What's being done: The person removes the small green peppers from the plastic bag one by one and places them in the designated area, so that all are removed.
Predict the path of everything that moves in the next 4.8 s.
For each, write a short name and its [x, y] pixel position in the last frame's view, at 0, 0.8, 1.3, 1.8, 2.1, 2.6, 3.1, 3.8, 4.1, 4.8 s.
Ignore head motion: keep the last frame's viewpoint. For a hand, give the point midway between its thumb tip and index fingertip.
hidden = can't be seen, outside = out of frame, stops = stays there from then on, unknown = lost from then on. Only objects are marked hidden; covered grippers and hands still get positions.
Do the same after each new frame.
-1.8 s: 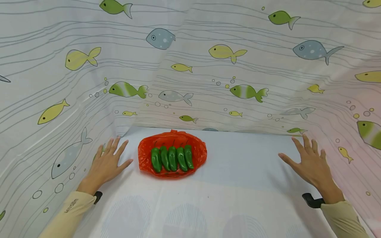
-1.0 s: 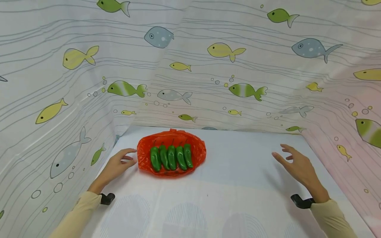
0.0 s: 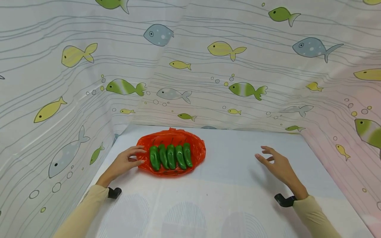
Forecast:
right hand: [257, 152] [240, 151] [231, 149] [221, 148] [213, 148] [201, 147] [194, 146] [184, 148] [183, 148] [182, 146]

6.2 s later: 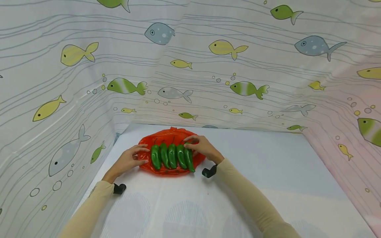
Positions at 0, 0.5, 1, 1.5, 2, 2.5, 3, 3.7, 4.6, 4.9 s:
small green pepper: [189, 158] [190, 156] [197, 153] [205, 152] [213, 151] [220, 151] [224, 152] [228, 152] stops
right hand: [181, 144] [184, 142] [192, 138] [200, 137] [209, 137] [216, 137] [221, 138] [224, 138] [222, 140] [221, 140]

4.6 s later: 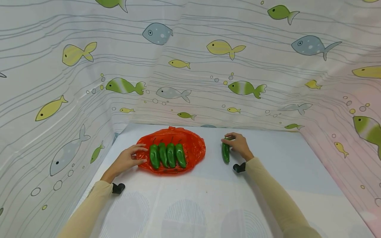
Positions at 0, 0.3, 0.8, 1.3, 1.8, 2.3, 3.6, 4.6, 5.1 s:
right hand: [221, 139] [220, 139] [221, 137] [217, 135] [208, 136] [200, 139] [181, 148] [176, 148] [174, 148]

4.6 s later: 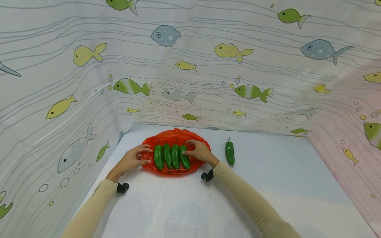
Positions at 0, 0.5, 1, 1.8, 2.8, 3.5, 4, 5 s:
small green pepper: [185, 157] [185, 158] [185, 158] [185, 157] [189, 154] [200, 151] [207, 150] [220, 151]
right hand: [180, 149] [179, 149] [177, 150] [177, 149] [183, 145] [194, 142] [200, 140] [214, 140]

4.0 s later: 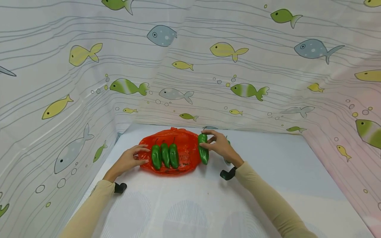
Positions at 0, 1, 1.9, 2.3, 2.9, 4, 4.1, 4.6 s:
small green pepper: [204, 149] [217, 149] [229, 149] [233, 151] [239, 151] stops
right hand: [197, 139] [211, 139] [225, 139] [229, 140] [235, 142] stops

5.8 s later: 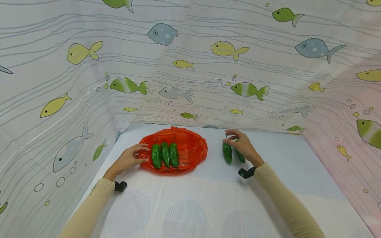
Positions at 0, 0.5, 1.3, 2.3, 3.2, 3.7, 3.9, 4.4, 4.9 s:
right hand: [221, 136] [204, 139] [185, 145] [174, 148] [168, 148] [168, 149] [168, 148] [169, 147] [171, 147]

